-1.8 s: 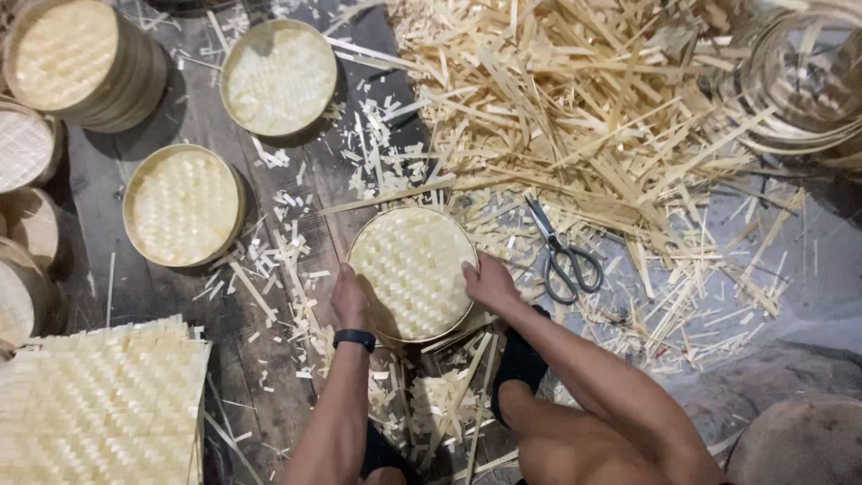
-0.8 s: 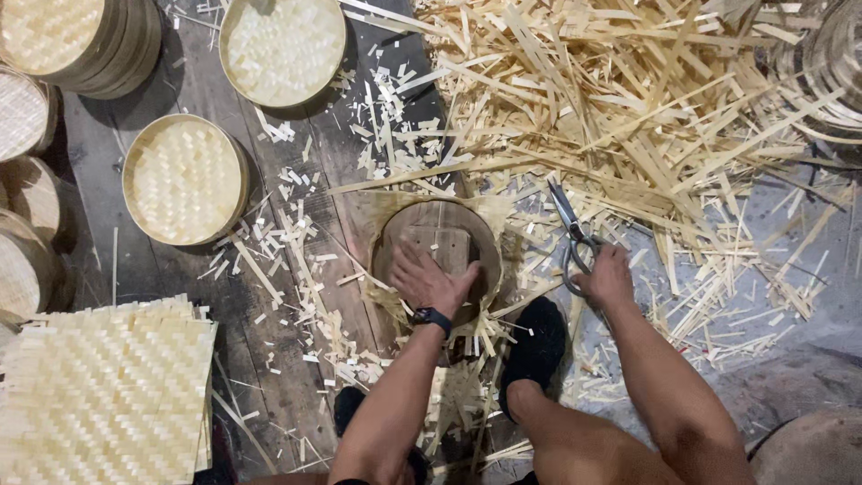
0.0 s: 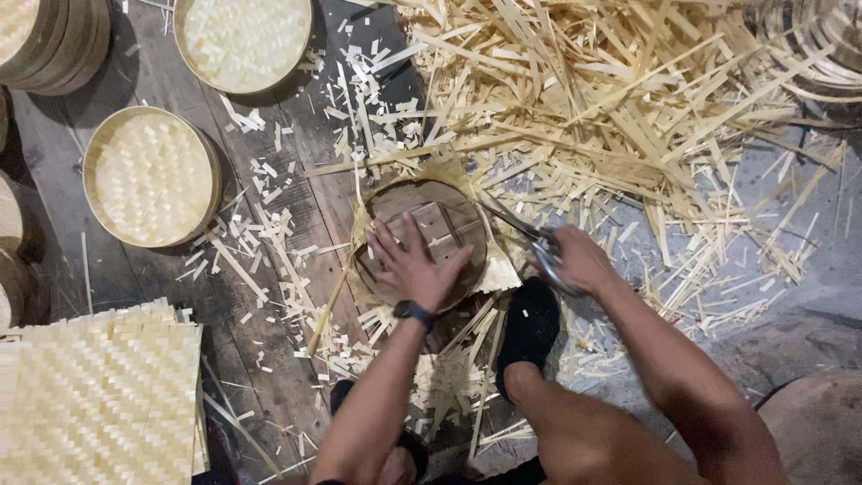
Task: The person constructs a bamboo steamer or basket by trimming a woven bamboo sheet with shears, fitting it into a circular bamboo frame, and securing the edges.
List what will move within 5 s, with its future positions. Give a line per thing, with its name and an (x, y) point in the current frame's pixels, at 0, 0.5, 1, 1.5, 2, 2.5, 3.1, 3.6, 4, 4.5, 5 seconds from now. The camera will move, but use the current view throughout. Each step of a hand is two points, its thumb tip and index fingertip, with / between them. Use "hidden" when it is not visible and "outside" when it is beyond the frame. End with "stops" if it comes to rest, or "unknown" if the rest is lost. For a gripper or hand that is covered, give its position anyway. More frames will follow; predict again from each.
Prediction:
round woven bamboo tray: (422, 245) (424, 250) (427, 253) (429, 257) (430, 266) (429, 266) (424, 268) (427, 263) (417, 270) (413, 272) (412, 275)
round wooden mold with handle: (424, 242) (428, 247) (429, 252) (430, 257) (431, 266) (430, 265) (426, 268) (428, 263) (419, 269) (414, 272) (413, 274)
metal shears: (536, 240) (524, 235) (507, 224) (490, 215) (478, 209) (477, 211) (500, 226) (507, 220) (489, 226) (479, 228) (471, 224)
left hand: (468, 253)/(405, 210) (469, 259)/(418, 211) (468, 276)/(432, 218) (461, 290)/(444, 225) (450, 307)/(456, 243) (470, 270)/(409, 225) (454, 299)/(440, 230) (459, 275)/(414, 224) (458, 269)/(405, 221) (455, 291)/(427, 232) (450, 291)/(420, 230)
right hand: (526, 261)/(545, 248) (523, 248)/(545, 239) (512, 238)/(537, 224) (516, 231)/(530, 210) (518, 231)/(522, 217) (510, 223)/(517, 223) (514, 233)/(535, 239) (529, 237)/(536, 228) (507, 241)/(514, 235) (504, 240)/(510, 234) (504, 238)/(513, 241)

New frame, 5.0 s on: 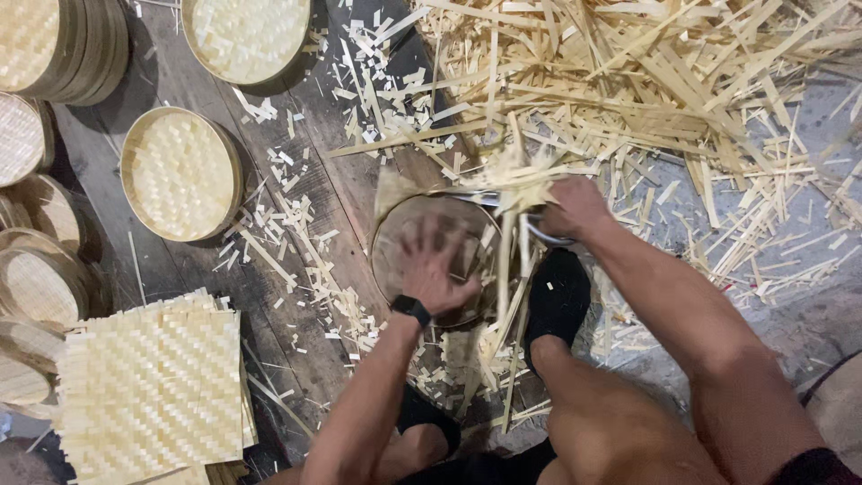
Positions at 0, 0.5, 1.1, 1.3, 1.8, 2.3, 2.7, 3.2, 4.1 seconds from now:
round woven bamboo tray: (439, 259) (437, 258) (442, 261) (444, 261) (442, 265) (443, 270) (444, 267) (454, 269) (460, 278)
round wooden mold with handle: (440, 257) (437, 256) (442, 261) (444, 261) (442, 265) (444, 268) (447, 265) (458, 269) (459, 283)
metal shears: (501, 201) (493, 200) (510, 204) (487, 203) (489, 205) (490, 205) (610, 188) (627, 146) (608, 170)
left hand: (480, 273)/(444, 211) (473, 243)/(404, 214) (483, 279)/(443, 215) (484, 283)/(449, 215) (474, 306)/(475, 234) (481, 296)/(451, 223) (490, 298)/(454, 222) (483, 269)/(441, 212) (466, 217)/(457, 209)
right hand: (538, 212)/(549, 215) (526, 207)/(537, 205) (538, 216)/(553, 210) (506, 205)/(513, 189) (515, 220)/(522, 201) (532, 216)/(542, 212) (591, 201)/(605, 209) (629, 176)/(639, 174) (524, 231)/(530, 214)

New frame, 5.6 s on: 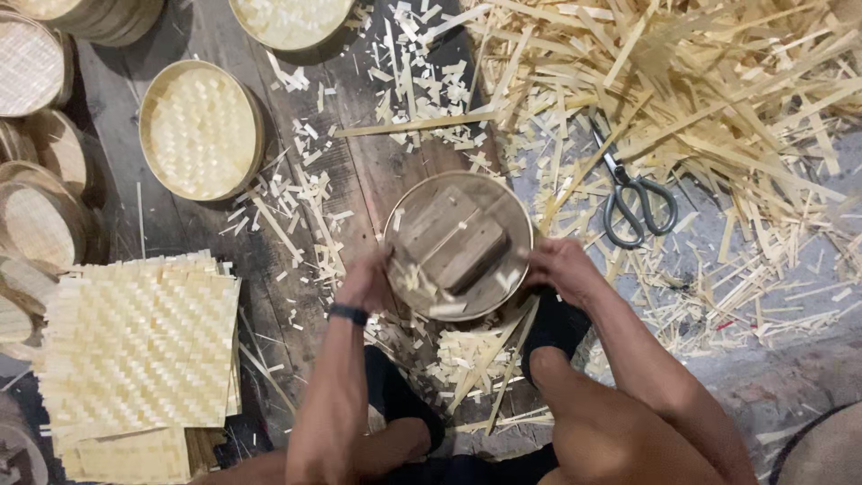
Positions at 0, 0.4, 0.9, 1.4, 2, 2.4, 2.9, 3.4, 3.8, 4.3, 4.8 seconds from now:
round woven bamboo tray: (458, 245) (465, 231) (464, 228) (472, 206) (482, 196) (364, 211) (426, 226) (443, 220) (421, 167) (195, 128) (206, 126)
round wooden mold with handle: (457, 242) (464, 230) (464, 228) (495, 222) (504, 208) (538, 234) (466, 222) stops
left hand: (389, 251)/(400, 258) (413, 265)/(419, 269) (434, 281)/(436, 280) (442, 259)/(434, 222) (445, 221)/(441, 189) (268, 191)/(292, 208) (348, 186)/(357, 189) (512, 266)/(508, 231) (396, 248)/(408, 231) (252, 185)/(241, 161) (256, 186)/(254, 163)
right hand: (524, 255)/(520, 255) (517, 256)/(520, 266) (518, 255)/(520, 267) (523, 218)/(508, 204) (482, 248)/(545, 163) (590, 246)/(547, 227) (538, 261)/(535, 252) (542, 265)/(542, 259) (540, 260)/(540, 254) stops

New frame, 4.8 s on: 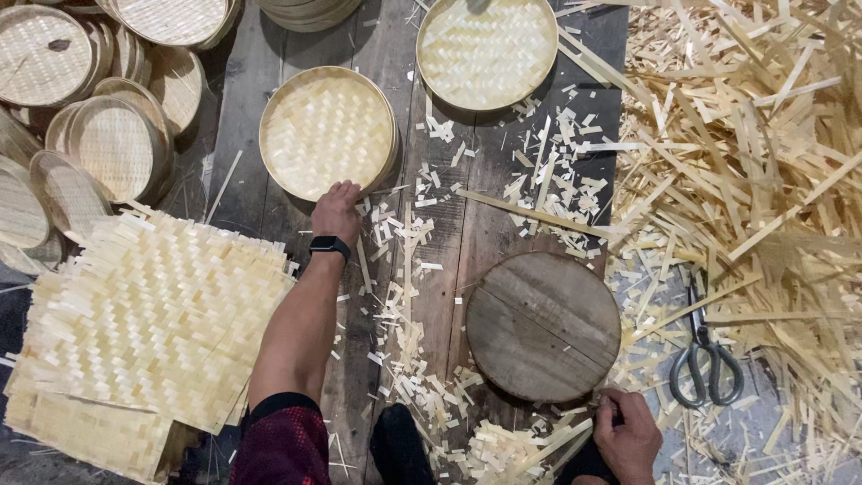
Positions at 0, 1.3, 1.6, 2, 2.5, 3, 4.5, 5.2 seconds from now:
round woven bamboo tray: (327, 133) (404, 148) stops
square woven bamboo sheet: (162, 318) (203, 327) (199, 328) (565, 364) (560, 341) (554, 331) (559, 292) (582, 314)
left hand: (348, 207)/(357, 186) (297, 336)/(289, 337) (256, 294)/(254, 275) (571, 453)/(610, 436) (480, 332)/(466, 332) (502, 327)/(467, 291) (538, 340)/(521, 299) (562, 360)/(545, 313)
right hand: (605, 398)/(605, 392) (628, 417)/(627, 411) (628, 416)/(628, 410) (647, 391)/(627, 383) (626, 370)/(638, 372) (756, 407)/(772, 404) outside outside

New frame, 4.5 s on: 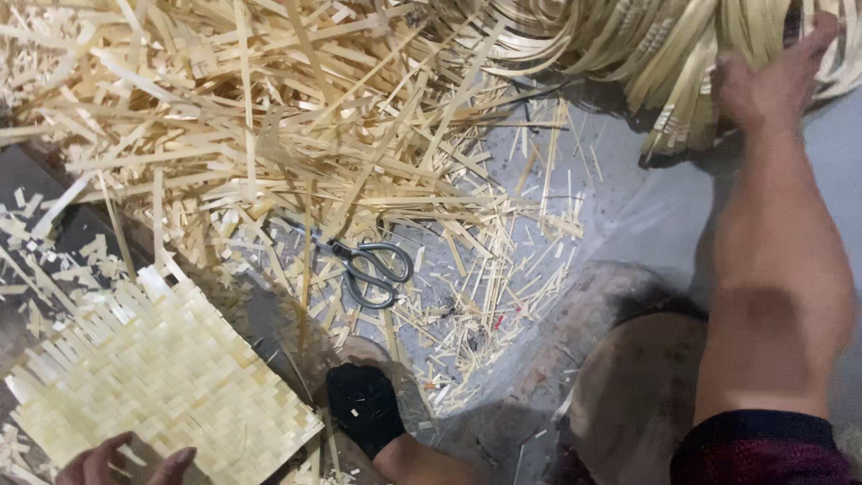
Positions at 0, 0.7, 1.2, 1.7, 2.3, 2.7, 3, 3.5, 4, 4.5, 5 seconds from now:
square woven bamboo sheet: (164, 391) (184, 397) (183, 394) (178, 403) (157, 447) stops
bundle of bamboo hoops: (734, 61) (643, 167) (513, 226) (488, 232) stops
thin bamboo hoop: hidden hidden hidden (477, 240) outside outside outside outside outside outside outside
left hand: (183, 452)/(123, 446) (199, 458)/(143, 441) (198, 449)/(142, 432) (196, 458)/(143, 437) outside outside outside outside outside outside outside
right hand: (730, 68)/(820, 22) (538, 240)/(554, 209) (476, 326)/(484, 305) (478, 309)/(483, 306) (199, 481)/(229, 460) (139, 420)/(191, 439) (158, 405)/(176, 420) (103, 464)/(112, 435) (149, 415)/(162, 435) (130, 449)/(178, 467) (166, 413)/(179, 447)

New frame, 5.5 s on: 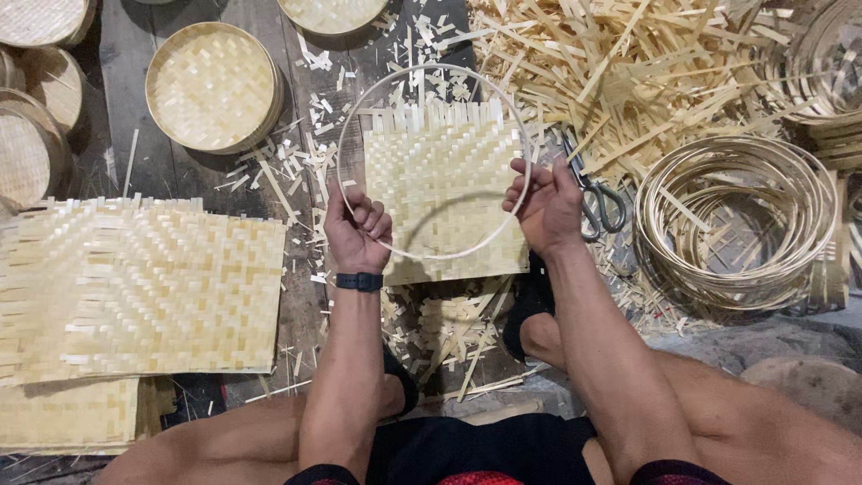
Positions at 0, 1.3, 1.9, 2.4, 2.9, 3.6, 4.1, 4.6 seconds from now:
thin bamboo hoop: (434, 162) (442, 190) stops
left hand: (329, 184)/(351, 205) (368, 197)/(362, 189) (374, 209)/(365, 200) (378, 210)/(366, 203) (374, 210)/(368, 209) (402, 150)/(395, 134) (427, 125)/(423, 126) (435, 125)/(430, 134)
right hand: (564, 156)/(517, 170) (511, 180)/(518, 172) (502, 177)/(507, 168) (505, 178)/(509, 171) (507, 184)/(513, 179) (414, 248)/(420, 203) (416, 246)/(415, 218) (454, 130)/(454, 126)

